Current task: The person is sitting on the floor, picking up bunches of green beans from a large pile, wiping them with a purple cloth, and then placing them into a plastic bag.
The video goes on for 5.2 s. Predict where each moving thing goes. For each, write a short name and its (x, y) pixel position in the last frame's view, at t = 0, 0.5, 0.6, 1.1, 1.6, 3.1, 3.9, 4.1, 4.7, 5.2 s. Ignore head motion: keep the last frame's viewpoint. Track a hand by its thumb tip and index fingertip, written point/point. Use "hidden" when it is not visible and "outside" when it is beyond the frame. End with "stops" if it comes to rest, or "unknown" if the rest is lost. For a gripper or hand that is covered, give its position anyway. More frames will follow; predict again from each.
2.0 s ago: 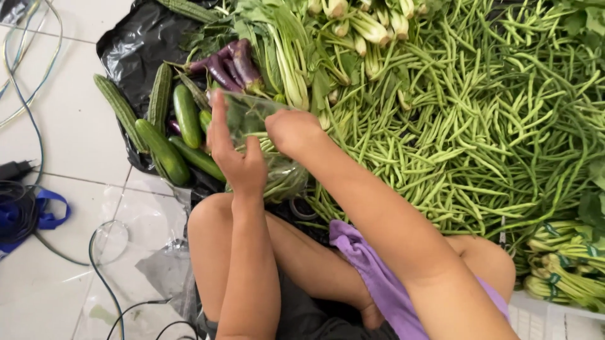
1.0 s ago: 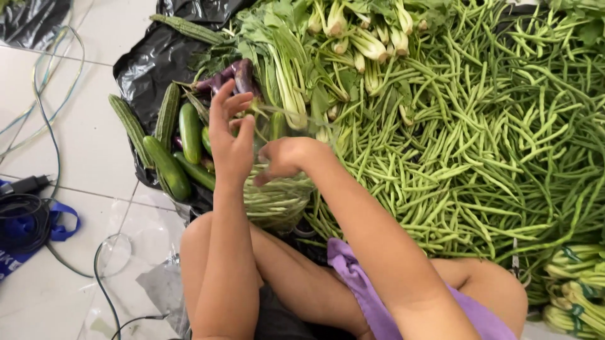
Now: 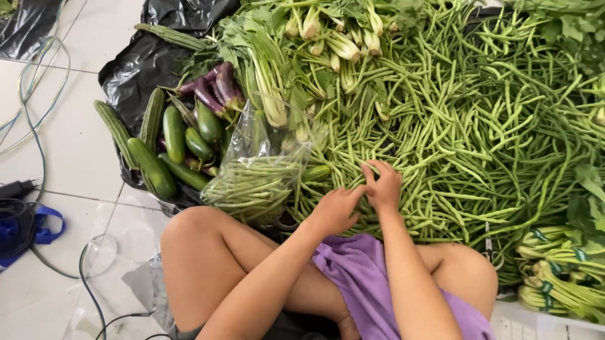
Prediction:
single green bean: hidden (372, 182) (379, 181) (376, 176) (392, 174) (360, 187) (358, 173) (364, 166) (371, 167) (384, 175)
left hand: (355, 214)/(364, 193) (347, 211)/(357, 197) (350, 209)/(358, 201) (353, 207)/(355, 202) (357, 209)/(364, 199) (352, 205)/(352, 181) (336, 181)/(345, 172) (346, 190)/(350, 179) (351, 198)/(352, 195) (355, 198)/(359, 193)
right hand: (362, 164)/(365, 165) (386, 191)/(381, 183) (398, 185)/(393, 178) (394, 190)/(400, 179) (425, 178)/(423, 169) (374, 183)/(374, 191) (418, 193)/(416, 184) (377, 195)/(379, 181) (359, 192)/(361, 185) (375, 184)/(375, 181)

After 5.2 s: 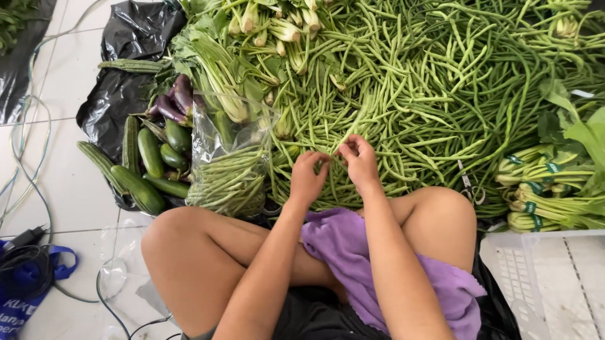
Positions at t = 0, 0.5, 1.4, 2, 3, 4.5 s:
left hand: (326, 163)/(329, 158) (339, 177)/(329, 157) (308, 162)/(305, 145) (313, 165)/(316, 150) (329, 176)/(326, 171) (292, 148)/(295, 143)
right hand: (341, 146)/(342, 143) (333, 146)/(337, 147) (331, 176)/(327, 159) (381, 105)/(388, 89) (356, 137)/(338, 157) (348, 156)/(341, 151)

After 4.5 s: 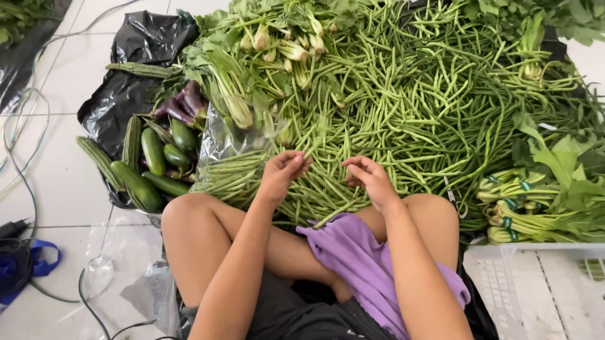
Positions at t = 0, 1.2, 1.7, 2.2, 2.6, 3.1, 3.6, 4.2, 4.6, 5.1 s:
bunch of green beans: hidden (356, 188) (357, 189) (357, 190) (359, 194) (346, 195) (350, 189) (357, 188) (363, 180) (350, 188)
left hand: (300, 158)/(302, 154) (313, 181)/(311, 181) (315, 194)/(313, 190) (319, 203)/(325, 191) (299, 162)/(300, 155) (342, 196)/(350, 181) (314, 213)/(319, 204) (329, 205)/(329, 205) (317, 168)/(323, 161) (329, 169)/(327, 156)
right hand: (350, 167)/(344, 163) (377, 148)/(362, 148) (366, 162)/(359, 156) (372, 156)/(356, 141) (358, 177)/(361, 140) (351, 162)/(330, 157) (352, 163)/(347, 160) (372, 166)/(362, 153) (366, 161)/(359, 147) (351, 166)/(340, 156)

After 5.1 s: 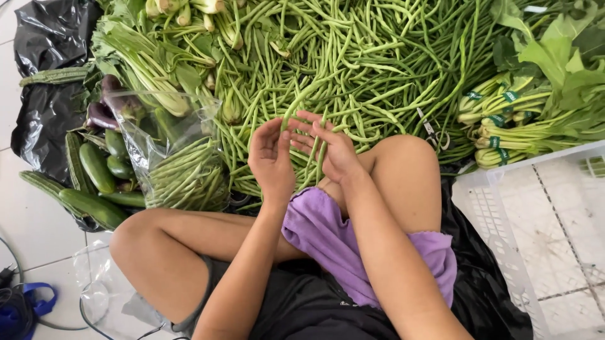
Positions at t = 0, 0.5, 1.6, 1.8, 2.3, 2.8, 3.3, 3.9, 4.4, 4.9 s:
bunch of green beans: (320, 146) (313, 141) (320, 135) (317, 135) (309, 139) (321, 132) (316, 140) (314, 144) (304, 144) (304, 150)
left hand: (286, 134)/(278, 120) (302, 148)/(305, 139) (268, 144)/(268, 140) (251, 130)/(254, 123) (294, 138)/(290, 141) (301, 149)/(297, 157) (316, 163)/(304, 150) (304, 157)/(313, 153) (309, 153)/(315, 161) (304, 159)/(308, 169)
right hand: (315, 121)/(301, 112) (317, 118)/(309, 121) (315, 124)/(311, 106) (314, 123)/(310, 106) (310, 135)/(305, 121) (329, 114)/(326, 102) (319, 120)/(316, 115) (320, 125)/(297, 115) (297, 126)/(281, 124) (304, 131)/(282, 125)

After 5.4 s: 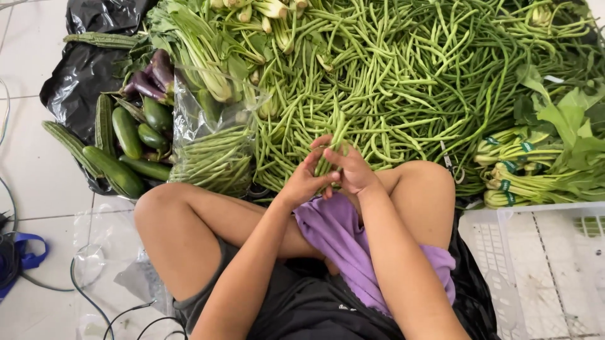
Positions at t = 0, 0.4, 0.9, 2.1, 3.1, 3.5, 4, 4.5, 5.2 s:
bunch of green beans: (331, 154) (338, 157) (346, 158) (343, 163) (340, 163) (338, 163) (343, 159) (343, 154) (337, 160)
left hand: (338, 177)/(333, 153) (350, 168)/(337, 191) (306, 177)/(302, 174) (307, 163)/(305, 157) (335, 182)/(328, 173) (323, 161)/(331, 170) (331, 158)/(330, 171) (325, 152)/(326, 182) (314, 187)/(322, 165)
right hand: (322, 149)/(316, 144) (332, 137)/(327, 137) (367, 128)/(338, 125) (343, 138)/(335, 136) (341, 142)/(333, 138) (335, 143)/(334, 128) (334, 149)/(332, 124) (336, 149)/(330, 119) (342, 142)/(342, 127)

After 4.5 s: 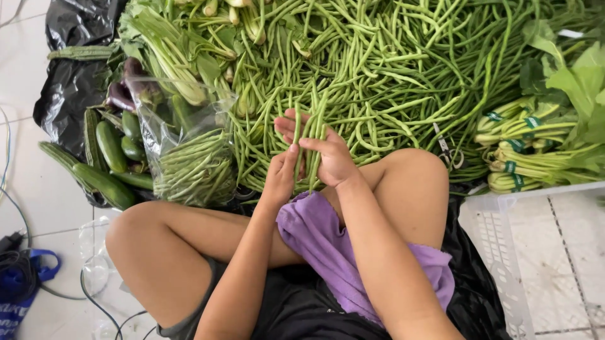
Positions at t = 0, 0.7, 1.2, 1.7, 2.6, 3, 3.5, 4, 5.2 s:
left hand: (294, 144)/(301, 174) (298, 178)/(304, 154) (264, 150)/(263, 145) (268, 141)/(265, 141) (268, 159)/(262, 144) (294, 162)/(291, 149) (294, 176)/(297, 161) (294, 173)/(298, 166) (273, 151)/(269, 143)
right hand: (301, 141)/(293, 108) (319, 128)/(319, 111) (322, 117)/(328, 99) (324, 136)/(308, 109) (355, 120)/(305, 114) (334, 122)/(292, 122) (323, 132)/(302, 119) stops

